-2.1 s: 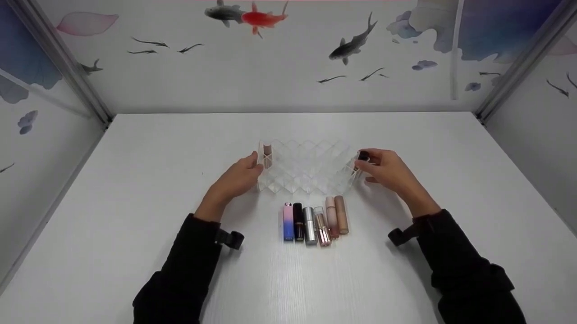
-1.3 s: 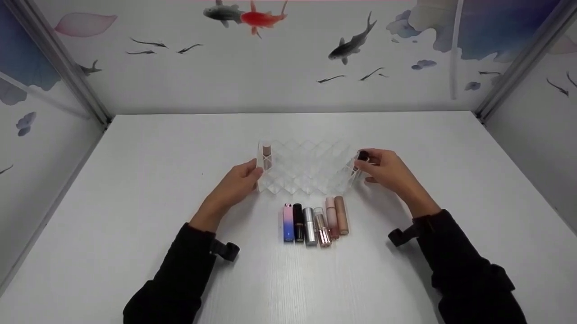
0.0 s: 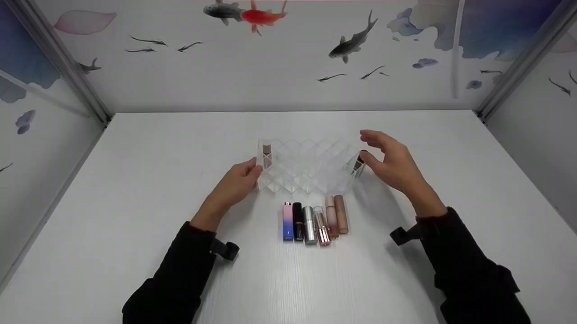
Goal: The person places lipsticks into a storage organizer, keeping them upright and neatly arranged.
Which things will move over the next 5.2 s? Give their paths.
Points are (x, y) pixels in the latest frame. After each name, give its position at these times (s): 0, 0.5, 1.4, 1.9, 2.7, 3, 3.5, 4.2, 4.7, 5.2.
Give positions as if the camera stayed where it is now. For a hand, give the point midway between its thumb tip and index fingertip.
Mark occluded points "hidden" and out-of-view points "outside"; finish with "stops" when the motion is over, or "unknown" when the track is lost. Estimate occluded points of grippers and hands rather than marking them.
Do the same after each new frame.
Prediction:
tan lipstick tube: (341, 214) (341, 214) (341, 216) (346, 219) (344, 214) (330, 194) (327, 180) (325, 176) (323, 178) (322, 181)
right hand: (363, 145) (343, 174) (344, 205) (351, 213) (354, 212) (343, 199) (340, 183) stops

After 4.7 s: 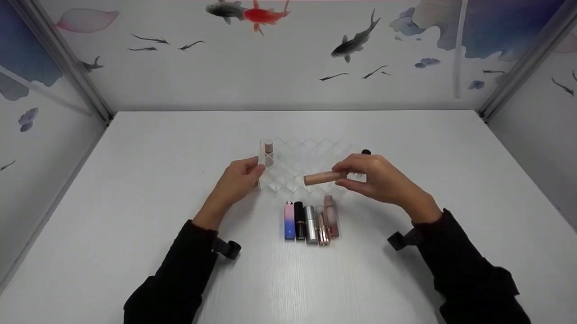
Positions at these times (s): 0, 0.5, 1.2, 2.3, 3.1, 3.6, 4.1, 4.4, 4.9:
left hand: (268, 163) (267, 163) (286, 156) (308, 180) (306, 181) (304, 179) (305, 185) (304, 184) (311, 196)

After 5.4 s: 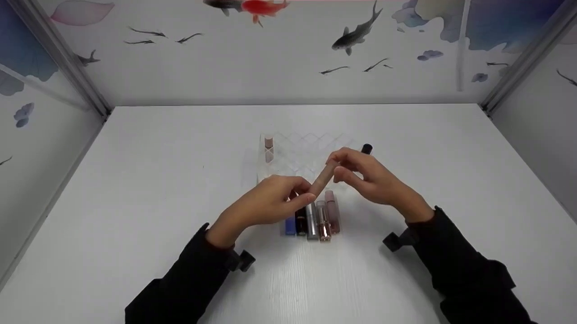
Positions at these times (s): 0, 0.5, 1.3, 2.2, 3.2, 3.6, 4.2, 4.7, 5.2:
tan lipstick tube: (322, 180) (320, 180) (321, 180) (327, 182) (326, 181) (327, 181) (333, 172) (340, 163) (340, 164)
left hand: (317, 198) (316, 202) (324, 202) (335, 206) (334, 204) (334, 204) (305, 169) (273, 146) (264, 150)
right hand: (336, 171) (334, 173) (330, 169) (325, 170) (326, 167) (326, 167) (335, 156) (344, 147) (344, 147)

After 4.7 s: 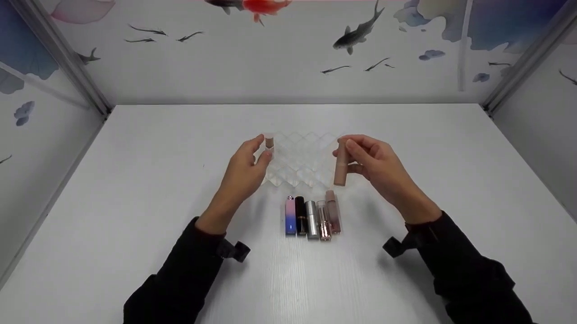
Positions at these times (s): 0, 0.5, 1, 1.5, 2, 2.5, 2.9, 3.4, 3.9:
tan lipstick tube: (342, 163) (341, 163) (340, 162) (342, 158) (352, 143) (359, 135) (356, 137) (352, 143) (348, 151)
left hand: (274, 145) (265, 150) (266, 155) stops
right hand: (346, 147) (346, 147) (345, 146) (350, 142) (365, 131) (372, 127) (366, 131) (361, 136) (355, 145)

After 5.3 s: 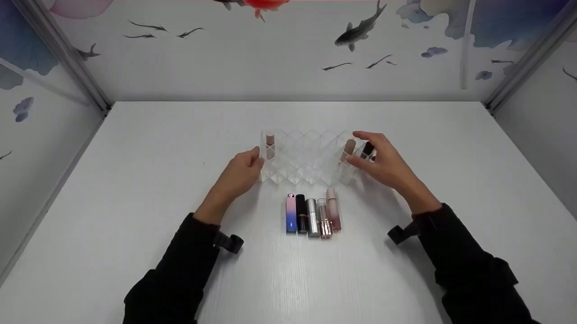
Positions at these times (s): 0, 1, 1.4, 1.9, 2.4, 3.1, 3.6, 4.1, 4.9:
pink and blue gradient lipstick: (291, 213) (291, 213) (291, 213) (291, 213) (291, 213) (291, 213) (291, 213) (289, 215) (281, 201)
left hand: (267, 154) (270, 158) (268, 155) (268, 156) (268, 147) (290, 185) (292, 206) (292, 207) (280, 201)

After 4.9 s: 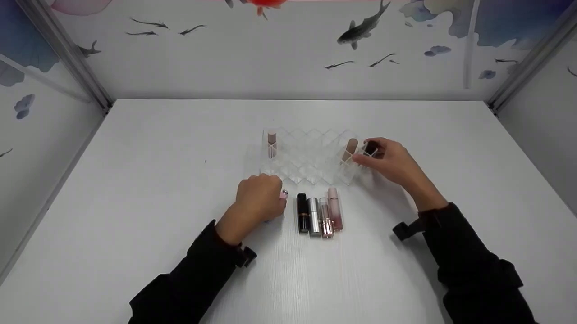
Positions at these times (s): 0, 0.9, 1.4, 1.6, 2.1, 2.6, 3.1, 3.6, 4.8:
pink and blue gradient lipstick: (282, 200) (281, 197) (286, 195) (289, 189) (295, 178) (302, 170) (306, 167) (309, 168) (309, 173)
left hand: (281, 200) (282, 195) (299, 190) (302, 186) (304, 171) (306, 164) (309, 159) (312, 159) (316, 160)

